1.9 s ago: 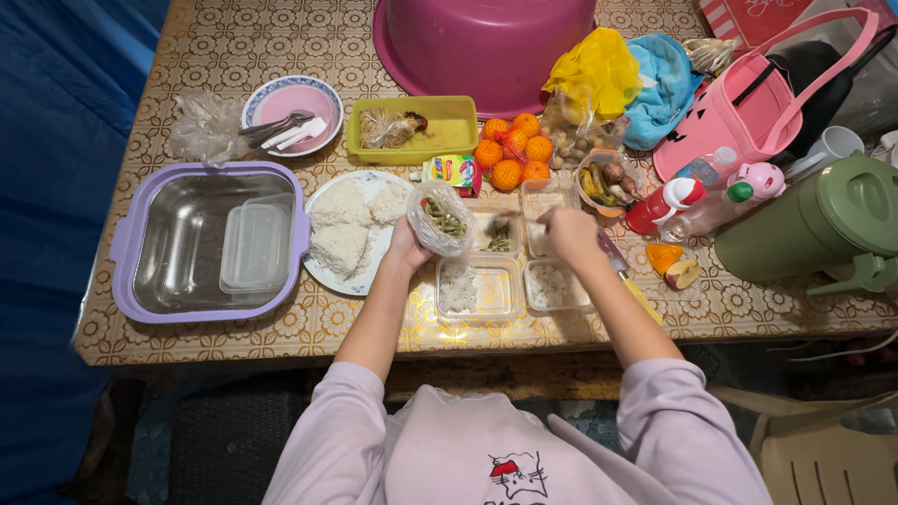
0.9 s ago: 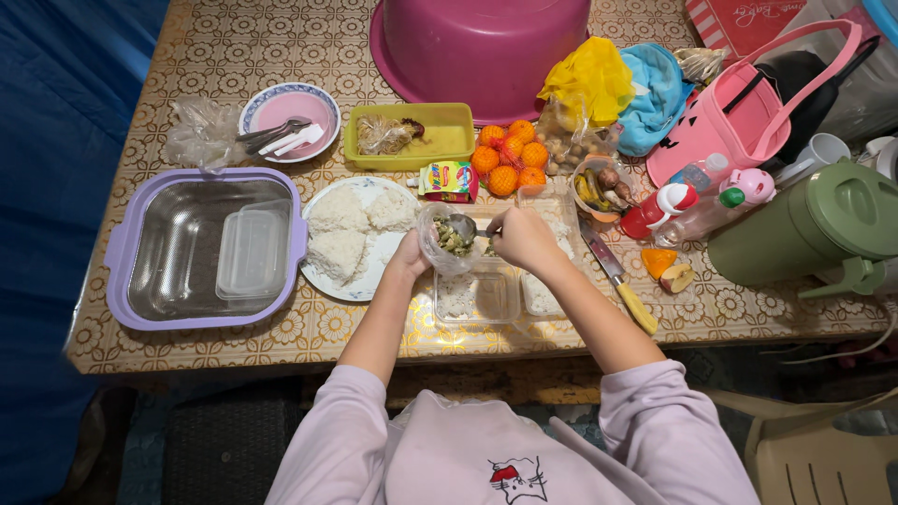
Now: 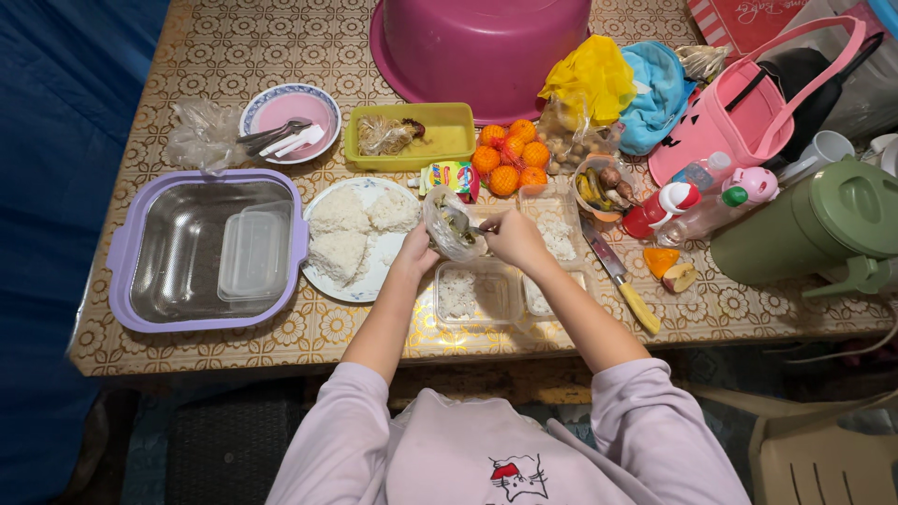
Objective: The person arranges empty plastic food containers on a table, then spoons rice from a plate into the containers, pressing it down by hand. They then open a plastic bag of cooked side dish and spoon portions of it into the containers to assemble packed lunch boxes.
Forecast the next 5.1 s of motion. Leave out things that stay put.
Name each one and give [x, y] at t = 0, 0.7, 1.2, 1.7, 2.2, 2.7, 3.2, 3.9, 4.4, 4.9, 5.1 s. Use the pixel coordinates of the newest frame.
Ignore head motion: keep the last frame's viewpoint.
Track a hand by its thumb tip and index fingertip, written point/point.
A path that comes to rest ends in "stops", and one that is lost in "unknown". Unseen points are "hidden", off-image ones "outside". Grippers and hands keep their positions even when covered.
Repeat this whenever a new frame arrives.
metal spoon: [474, 229] [481, 226] [487, 222] [491, 221] [521, 231] [528, 237] [515, 229] [491, 230] [493, 229] [520, 221] [528, 233]
right hand: [490, 236]/[485, 230] [497, 235]/[492, 229] [504, 234]/[500, 224] [515, 235]/[506, 226] [542, 245]/[534, 236] [549, 251]/[542, 242] [539, 245]/[531, 235] [508, 243]/[498, 233] [508, 242]/[502, 232] [540, 237]/[533, 227] [547, 247]/[541, 238]

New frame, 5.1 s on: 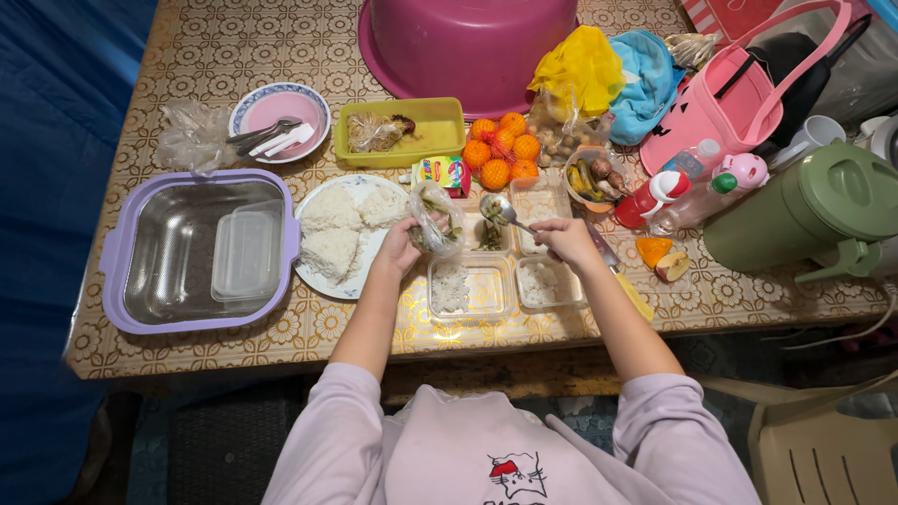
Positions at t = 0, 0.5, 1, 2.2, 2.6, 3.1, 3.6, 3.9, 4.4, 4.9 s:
clear plastic bag of cooked green beans: [435, 219] [433, 226] [434, 226] [469, 221] [472, 220] [441, 229] [445, 236] [449, 237] [442, 233] [440, 229]
metal spoon: [519, 223] [516, 239] [522, 241] [518, 206] [507, 182] [476, 225] [477, 231] stops
left hand: [419, 219]/[438, 213] [410, 227]/[433, 219] [408, 228]/[433, 219] [434, 223]/[459, 209] [453, 222]/[481, 208] [413, 228]/[433, 214] [422, 226]/[439, 216] [435, 234]/[444, 226] [440, 238]/[445, 231] [423, 228]/[432, 224]
right hand: [538, 237]/[532, 228] [530, 253]/[526, 244] [540, 257]/[535, 247] [517, 236]/[520, 244] [497, 222]/[501, 232] [501, 243]/[496, 230] [500, 252]/[495, 241] [503, 257]/[490, 247] [491, 257]/[474, 243] [491, 244]/[483, 235]

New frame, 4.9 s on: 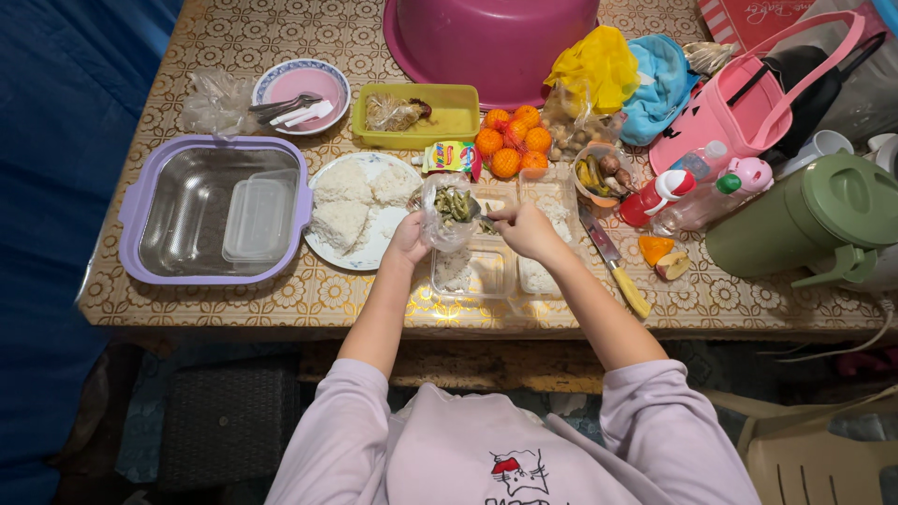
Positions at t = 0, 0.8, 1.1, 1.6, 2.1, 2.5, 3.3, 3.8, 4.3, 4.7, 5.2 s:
clear plastic bag of cooked green beans: [448, 212] [439, 210] [426, 212] [422, 218] [421, 218] [427, 218] [447, 221] [463, 224] [470, 225] stops
metal spoon: [481, 215] [517, 215] [532, 253] [510, 255] [495, 255] [508, 261] [541, 210] [510, 215] [501, 221] stops
left hand: [431, 210]/[440, 207] [421, 207]/[437, 199] [407, 210]/[425, 196] [403, 217]/[419, 201] [403, 217]/[419, 201] [410, 215]/[428, 200] [425, 218]/[447, 196] [432, 201]/[461, 196] [438, 205]/[463, 199] [450, 215]/[467, 211] [456, 217]/[469, 212]
right hand: [497, 225]/[490, 217] [535, 233]/[526, 221] [552, 262]/[543, 256] [539, 251]/[528, 248] [527, 247]/[520, 247] [536, 255]/[523, 260] [574, 225]/[559, 215] [534, 228]/[530, 227] [528, 234]/[527, 233] [519, 237]/[521, 234] [528, 233]/[518, 228]

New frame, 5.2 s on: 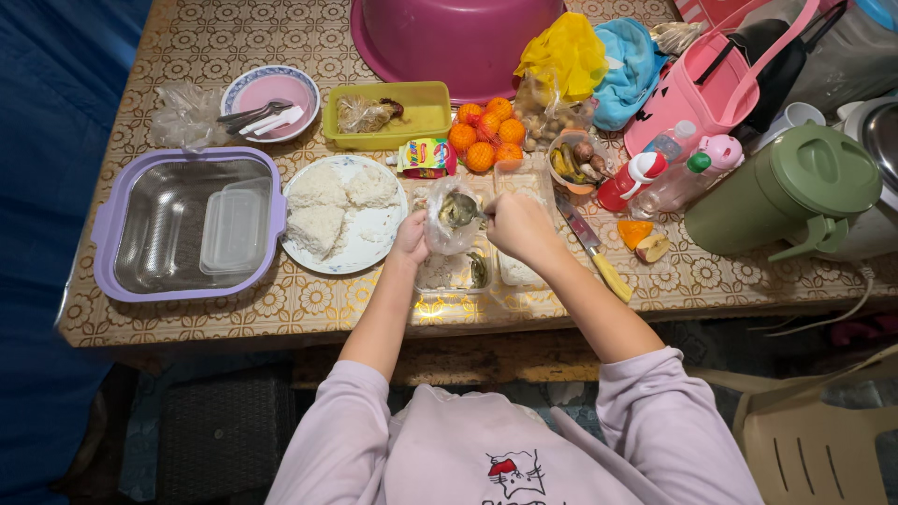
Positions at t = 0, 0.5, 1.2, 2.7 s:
clear plastic bag of cooked green beans: [452, 216] [450, 211] [455, 211] [463, 196]
metal spoon: [473, 213] [475, 216] [472, 210] [503, 203]
left hand: [433, 211]/[446, 205] [432, 203]/[447, 195] [442, 206]/[448, 189] [441, 193]/[455, 188]
right hand: [497, 222]/[488, 218] [496, 223]/[491, 217] [494, 227]/[493, 228] [519, 213]/[517, 205]

